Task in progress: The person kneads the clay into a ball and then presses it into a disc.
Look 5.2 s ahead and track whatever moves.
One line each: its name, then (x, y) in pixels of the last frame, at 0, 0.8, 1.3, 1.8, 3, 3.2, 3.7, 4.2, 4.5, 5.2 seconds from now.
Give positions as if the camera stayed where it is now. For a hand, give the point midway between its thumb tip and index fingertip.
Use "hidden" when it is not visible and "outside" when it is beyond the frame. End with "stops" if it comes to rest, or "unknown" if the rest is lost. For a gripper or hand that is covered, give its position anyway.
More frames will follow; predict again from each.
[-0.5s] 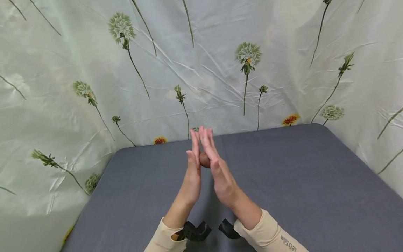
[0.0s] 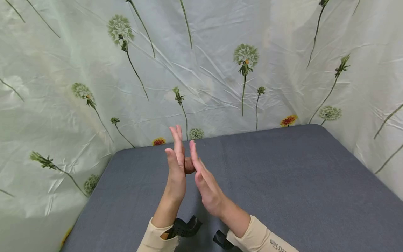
brown clay ball: (190, 165) (195, 161) (199, 161) (211, 161) (214, 161) (192, 165) (212, 162) (213, 163) (197, 165) (196, 165)
left hand: (170, 136) (175, 137) (180, 138) (191, 142) unknown
right hand: (196, 153) (204, 145) (207, 144) (213, 139) (214, 137) (197, 149) (215, 137) (217, 136) (207, 145) (201, 148)

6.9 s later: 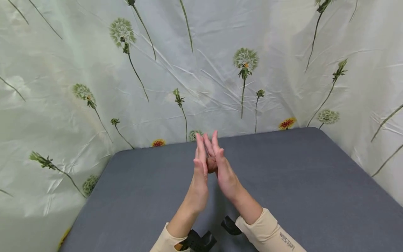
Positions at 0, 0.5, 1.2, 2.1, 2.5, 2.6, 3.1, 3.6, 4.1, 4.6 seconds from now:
brown clay ball: (212, 165) (221, 162) (222, 163) (208, 161) (214, 161) (208, 161) (215, 160) (202, 161) (195, 160) (199, 159)
left hand: (192, 144) (201, 148) (205, 149) (188, 141) (193, 143) (190, 141) (194, 145) (179, 143) (174, 140) (176, 140)
right hand: (215, 140) (222, 134) (222, 133) (209, 139) (213, 136) (210, 138) (213, 135) (207, 141) (198, 148) (205, 143)

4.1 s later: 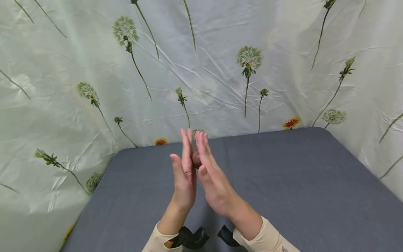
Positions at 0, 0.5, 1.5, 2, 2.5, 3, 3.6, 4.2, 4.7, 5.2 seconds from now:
brown clay ball: (196, 160) (200, 159) (210, 161) (193, 165) (198, 163) (207, 165) (210, 163) (213, 170) (211, 171) (215, 171)
left hand: (175, 139) (178, 139) (188, 146) (174, 138) (178, 143) (188, 147) (191, 144) (193, 150) (192, 143) (194, 141)
right hand: (200, 148) (207, 142) (208, 142) (196, 153) (204, 146) (210, 142) (214, 140) (213, 144) (218, 155) (220, 155)

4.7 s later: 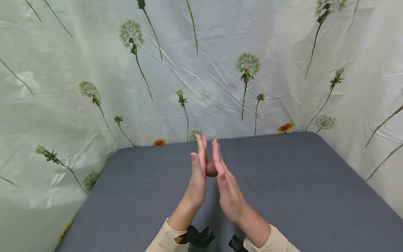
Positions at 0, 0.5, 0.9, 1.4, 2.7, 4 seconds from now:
brown clay ball: (212, 169) (215, 169) (220, 171) (218, 170) (212, 167) (212, 165)
left hand: (194, 142) (196, 140) (203, 150) (202, 149) (197, 144) (195, 142)
right hand: (218, 154) (220, 155) (222, 149) (221, 149) (216, 148) (216, 145)

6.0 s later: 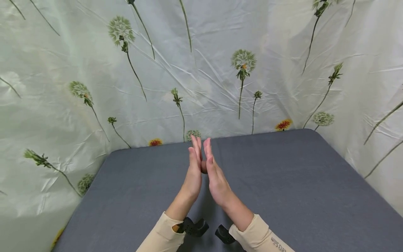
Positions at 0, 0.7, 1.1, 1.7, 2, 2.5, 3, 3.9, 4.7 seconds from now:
brown clay ball: (205, 167) (203, 166) (211, 170) (215, 172) (206, 166) (214, 172) (207, 167) (210, 171) (210, 172)
left hand: (190, 141) (189, 139) (194, 147) (199, 153) (189, 137) (198, 153) (192, 141) (195, 150) (194, 152)
right hand: (208, 146) (209, 145) (214, 142) (217, 139) (212, 144) (217, 140) (211, 144) stops

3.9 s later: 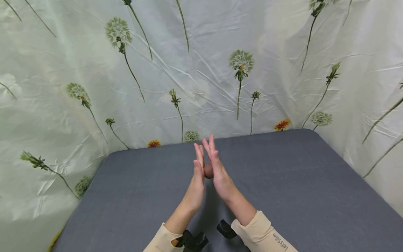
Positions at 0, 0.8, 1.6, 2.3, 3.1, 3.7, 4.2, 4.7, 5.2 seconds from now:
brown clay ball: (208, 172) (208, 173) (209, 172) (211, 171) (213, 173) (213, 174) (204, 166) (193, 168) (203, 166)
left hand: (193, 150) (192, 153) (192, 153) (195, 151) (199, 155) (197, 155) (187, 144) (177, 143) (184, 146)
right hand: (211, 142) (209, 142) (212, 141) (215, 140) (215, 141) (215, 140) (208, 144) (200, 152) (207, 147)

